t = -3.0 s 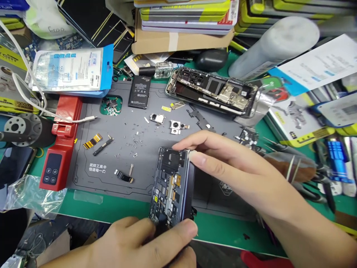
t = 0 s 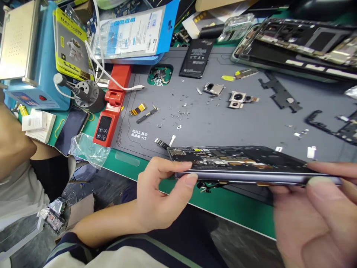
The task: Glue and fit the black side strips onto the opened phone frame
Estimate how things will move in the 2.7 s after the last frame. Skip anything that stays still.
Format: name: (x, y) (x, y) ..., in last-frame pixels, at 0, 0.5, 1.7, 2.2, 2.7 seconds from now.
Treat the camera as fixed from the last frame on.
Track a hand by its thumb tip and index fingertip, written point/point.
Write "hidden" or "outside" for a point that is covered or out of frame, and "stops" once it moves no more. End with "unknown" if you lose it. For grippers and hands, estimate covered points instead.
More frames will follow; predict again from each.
opened phone frame: (245, 165) (242, 162) (233, 163) stops
black side strip: (257, 178) (248, 177) (235, 174) (247, 174) (239, 173)
left hand: (194, 177)/(190, 169) (193, 174)/(185, 167) (169, 173)/(166, 170) (169, 174)/(168, 168) (168, 167)/(166, 164)
right hand: (292, 180)/(302, 165) (272, 176)/(300, 171) unknown

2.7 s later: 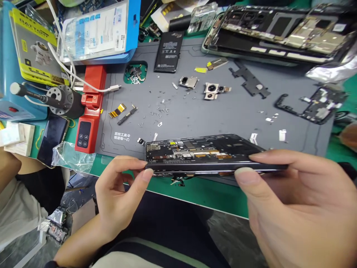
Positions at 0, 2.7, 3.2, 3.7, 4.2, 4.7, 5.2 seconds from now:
opened phone frame: (209, 156) (203, 149) (199, 151) (201, 149) (208, 149) (203, 152) (204, 154)
black side strip: (215, 167) (209, 162) (206, 165) (208, 160) (211, 158) (207, 158) (206, 156)
left hand: (149, 170)/(145, 168) (135, 165)/(146, 164) (135, 164)/(143, 164) (142, 163)/(145, 163) (138, 159)/(144, 159) (152, 178)/(141, 142) (151, 170)/(149, 142)
right hand: (224, 169)/(246, 159) (290, 156)/(265, 131) (227, 169)/(244, 131) (240, 165)/(248, 136) (256, 163)/(267, 139) (276, 154)/(247, 143) (276, 143)/(248, 139)

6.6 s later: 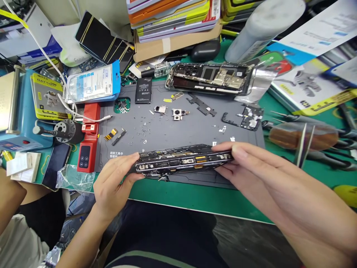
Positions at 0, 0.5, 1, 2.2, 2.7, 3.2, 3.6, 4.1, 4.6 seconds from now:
opened phone frame: (183, 160) (184, 161) (180, 161) (177, 160) (177, 164) (181, 167) (183, 164) (175, 164) (179, 166)
black side strip: (184, 156) (185, 155) (180, 157) (168, 133) (167, 133) (163, 136) (161, 141) (153, 159) (179, 170)
left hand: (140, 172)/(140, 158) (141, 173)/(140, 155) (136, 173)/(139, 153) (123, 151)/(129, 152) (123, 155)/(126, 151) (120, 159)/(124, 155) (109, 164)/(116, 164) (106, 176)/(105, 172) (130, 181)/(123, 177)
right hand: (227, 148)/(211, 147) (224, 153)/(212, 150) (220, 155)/(209, 149) (210, 160)/(200, 146) (219, 162)/(201, 154) (224, 164)/(205, 159) (217, 166)/(205, 155) (218, 160)/(203, 152) (219, 162)/(208, 152)

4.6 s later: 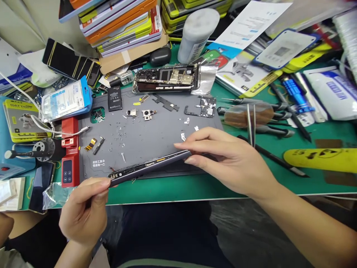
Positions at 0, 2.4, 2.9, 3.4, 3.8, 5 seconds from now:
opened phone frame: (150, 165) (159, 165) (161, 165) (158, 166) (155, 165) (149, 165)
black side strip: (150, 168) (161, 167) (164, 170) (161, 172) (156, 170) (150, 171)
left hand: (106, 188)/(102, 185) (110, 182)/(116, 176) (123, 188)/(123, 183) (131, 186)/(145, 176) (140, 185)/(143, 173) (124, 172)/(121, 167)

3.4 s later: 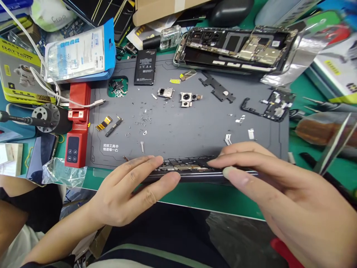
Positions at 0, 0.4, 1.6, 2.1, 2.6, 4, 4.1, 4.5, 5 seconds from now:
opened phone frame: (192, 167) (193, 166) (186, 165) (176, 175) (176, 179) (220, 216) (216, 210) (211, 209) (204, 207)
black side strip: (196, 176) (195, 174) (187, 174) (178, 181) (179, 184) (240, 227) (241, 222) (236, 226) (230, 221)
left hand: (151, 183)/(173, 176) (169, 189)/(174, 174) (145, 166)/(148, 161) (145, 186)/(129, 161) (126, 176)/(134, 174) outside/(212, 187) outside/(208, 183) outside/(207, 193) outside/(201, 183)
right hand: (221, 167)/(210, 168) (201, 164)/(209, 152) (192, 166)/(237, 146) unknown

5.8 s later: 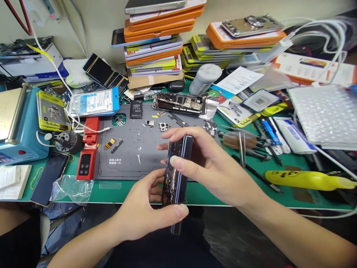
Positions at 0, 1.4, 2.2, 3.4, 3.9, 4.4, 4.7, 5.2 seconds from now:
opened phone frame: (177, 179) (186, 183) (156, 157) (155, 172) (155, 176) (154, 168) (187, 162) (207, 174)
black side strip: (182, 182) (199, 179) (154, 158) (144, 177) (143, 181) (144, 169) (200, 169) (226, 192)
left hand: (191, 212)/(177, 174) (180, 215)/(175, 165) (175, 165)/(169, 155) unknown
right hand: (168, 159)/(170, 143) (185, 205)/(169, 172) (185, 190)/(181, 150) (166, 217)/(186, 174) (166, 218)/(186, 180) (167, 214)/(185, 176) (204, 198)/(196, 144) (220, 202)/(221, 132)

